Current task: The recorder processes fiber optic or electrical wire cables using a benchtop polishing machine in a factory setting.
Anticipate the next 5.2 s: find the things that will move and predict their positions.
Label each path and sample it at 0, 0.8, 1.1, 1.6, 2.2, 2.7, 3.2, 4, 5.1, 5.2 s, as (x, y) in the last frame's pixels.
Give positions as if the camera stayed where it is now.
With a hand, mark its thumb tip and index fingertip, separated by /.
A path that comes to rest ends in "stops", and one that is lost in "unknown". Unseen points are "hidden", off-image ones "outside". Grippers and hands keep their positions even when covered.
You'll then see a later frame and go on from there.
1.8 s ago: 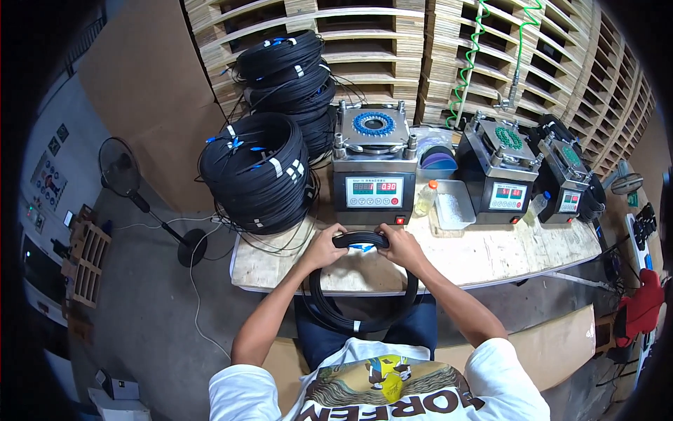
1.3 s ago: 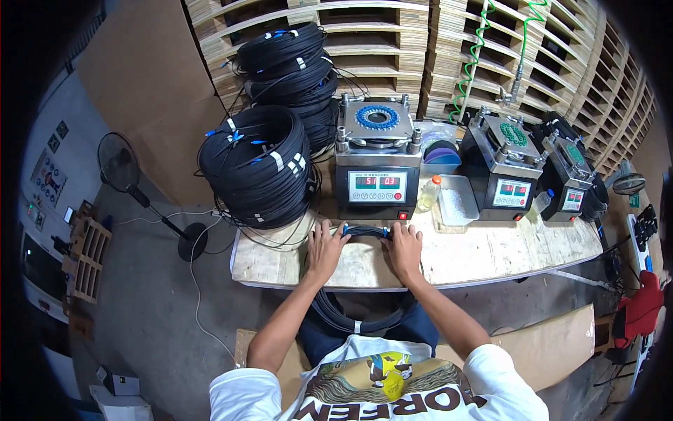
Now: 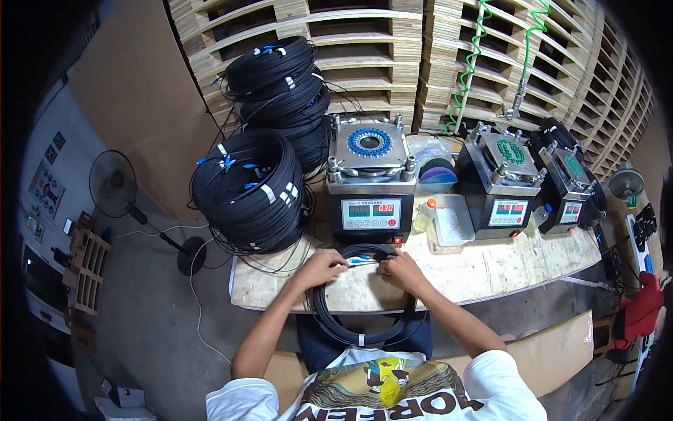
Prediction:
square metal fixture plate with blue ring: (369, 144) (369, 140) (359, 108) (344, 121) (333, 116) (320, 115) (325, 113) (334, 115) stops
metal spray gun on green hose: (512, 113) (512, 113) (512, 113) (512, 113) (512, 113) (512, 113) (511, 110) (461, 107) (406, 148) (404, 148)
left hand: (346, 271)/(346, 266) (348, 154)/(344, 135) (335, 131)/(336, 120) (336, 140)/(328, 143) (329, 137)/(321, 153) (316, 139)/(313, 145) (321, 136)/(320, 139) (325, 137)/(324, 140) (322, 142)/(329, 147) (320, 142)/(327, 147)
right hand: (385, 275)/(383, 269) (391, 124)/(396, 134) (389, 88)/(397, 98) (356, 88)/(364, 101) (334, 81)/(348, 86) (395, 93)/(401, 103) (504, 107)/(517, 101) (457, 99)/(455, 94) (407, 143)/(408, 141) (404, 143)/(405, 142)

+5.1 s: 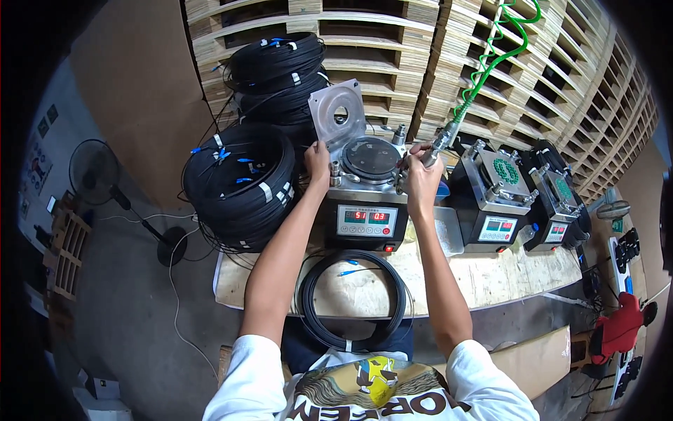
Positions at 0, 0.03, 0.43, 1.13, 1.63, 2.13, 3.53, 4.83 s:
metal spray gun on green hose: (419, 161) (416, 161) (401, 161) (413, 160) (396, 150) (363, 122) (469, 147) (420, 164)
dark round polishing disc: (371, 157) (371, 157) (371, 157) (371, 157) (371, 157) (371, 157) (376, 159) (345, 125)
left hand: (322, 143)/(328, 148) (320, 143)/(326, 148) (319, 143)/(327, 149) (322, 140)/(327, 143) (328, 145)/(331, 147) (330, 151)/(331, 141) (385, 168)/(380, 143) (351, 142)/(350, 127)
right hand: (412, 154)/(413, 153) (409, 154)/(411, 153) (397, 151)/(397, 152) (411, 151)/(411, 153) (393, 140)/(394, 135) (371, 112)/(375, 107) (463, 138)/(464, 133) (409, 157)/(414, 151)

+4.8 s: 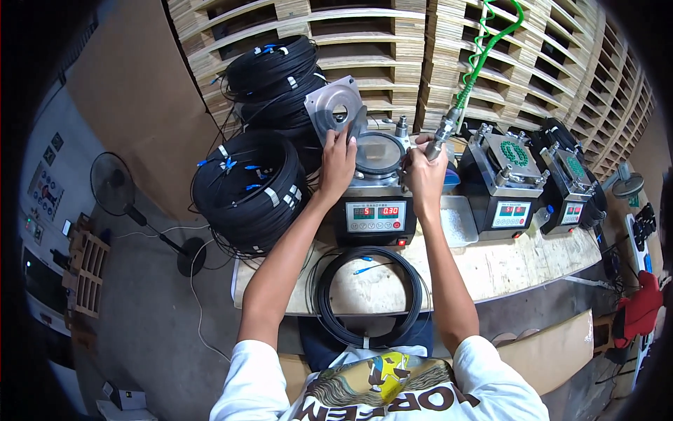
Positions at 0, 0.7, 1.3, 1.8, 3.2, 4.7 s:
metal spray gun on green hose: (423, 154) (431, 146) (451, 136) (512, 126) (511, 109) (511, 109)
dark round polishing disc: (347, 122) (346, 123) (370, 131) (380, 153) (375, 152) (375, 152)
small clear bottle with orange cap: (434, 215) (434, 215) (434, 215) (434, 215) (434, 215) (386, 152)
left hand: (355, 139)/(352, 123) (356, 141)/(355, 123) (363, 143)/(368, 126) (374, 172)/(379, 152) (339, 128)/(336, 122) (338, 138)/(324, 125)
right hand: (413, 148)/(417, 141) (422, 141)/(425, 135) (439, 130)/(440, 122) (507, 117)/(506, 107) (459, 178)/(459, 167) (408, 153)/(388, 138)

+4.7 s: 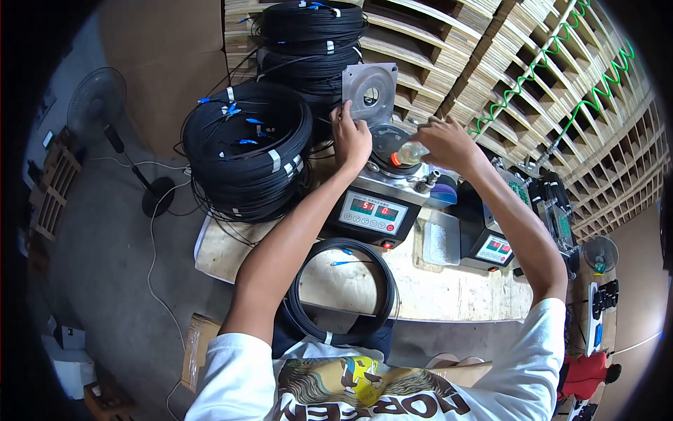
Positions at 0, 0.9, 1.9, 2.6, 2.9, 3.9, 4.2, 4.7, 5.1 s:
square metal fixture plate with blue ring: (369, 96) (370, 94) (366, 92) (369, 102) (391, 106) (395, 135) (390, 141) stops
small clear bottle with orange cap: (410, 154) (424, 150) (419, 232) stops
left hand: (357, 120)/(348, 102) (355, 121)/(346, 101) (352, 115)/(339, 99) (352, 125)/(345, 123) (371, 125)/(368, 114) (360, 128)/(357, 116) (357, 135)/(350, 120) (328, 155)/(327, 137) (318, 247)/(312, 227)
right hand: (425, 161)/(409, 138) (429, 167)/(431, 145) (431, 206)/(442, 199) (358, 59)/(368, 77) (421, 87)/(420, 93) (423, 147)/(429, 132) (416, 154)/(421, 141) (436, 185)/(437, 176) (374, 270)/(385, 254)

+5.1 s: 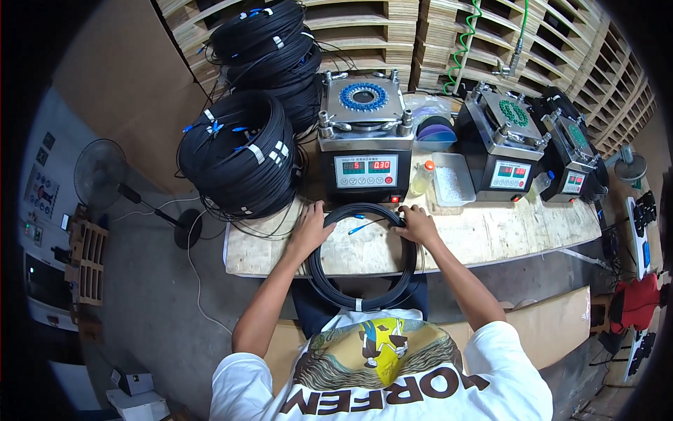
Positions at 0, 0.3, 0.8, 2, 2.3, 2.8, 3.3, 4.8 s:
black cable coil with blue connectors: (362, 256) (361, 256) (363, 268) (360, 258) (361, 256) (364, 251) (368, 249) (387, 248)
left hand: (331, 221)/(320, 205) (332, 225)/(323, 206) (333, 229)/(328, 225) (296, 193)/(290, 190) (334, 170)/(346, 166) (376, 174)/(384, 164) (379, 162)/(385, 153) (366, 175)/(370, 177)
right hand: (393, 229)/(401, 210) (392, 231)/(398, 210) (394, 244)/(399, 224) (420, 202)/(421, 204) (398, 181)/(390, 188) (372, 189)/(370, 195) (368, 194)/(362, 201) (446, 187)/(446, 187)

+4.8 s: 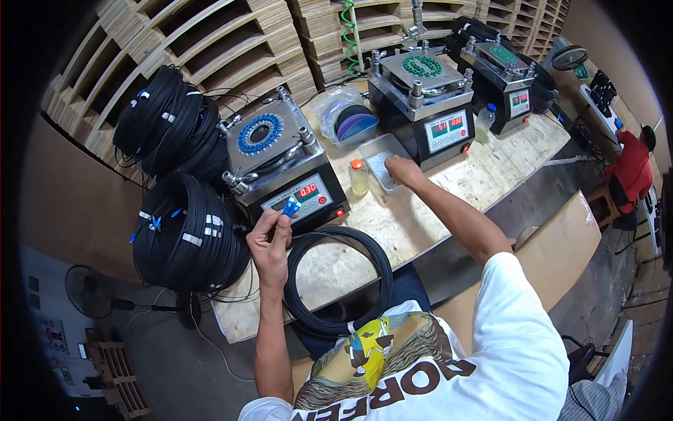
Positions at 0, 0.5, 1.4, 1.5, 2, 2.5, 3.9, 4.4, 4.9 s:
black cable coil with blue connectors: (336, 281) (332, 281) (322, 285) (320, 285) (319, 287) (319, 286) hidden (331, 281) (322, 287)
left hand: (288, 218)/(294, 215) (288, 218)/(294, 221) (308, 216)/(309, 208) stops
right hand: (391, 169)/(392, 169) (395, 172)/(385, 164) (347, 181)/(340, 177) (336, 194)/(329, 186) (338, 201)/(333, 190) (337, 206)/(329, 190) (395, 174)/(389, 171) (386, 168)/(382, 164) (347, 190)/(346, 180)

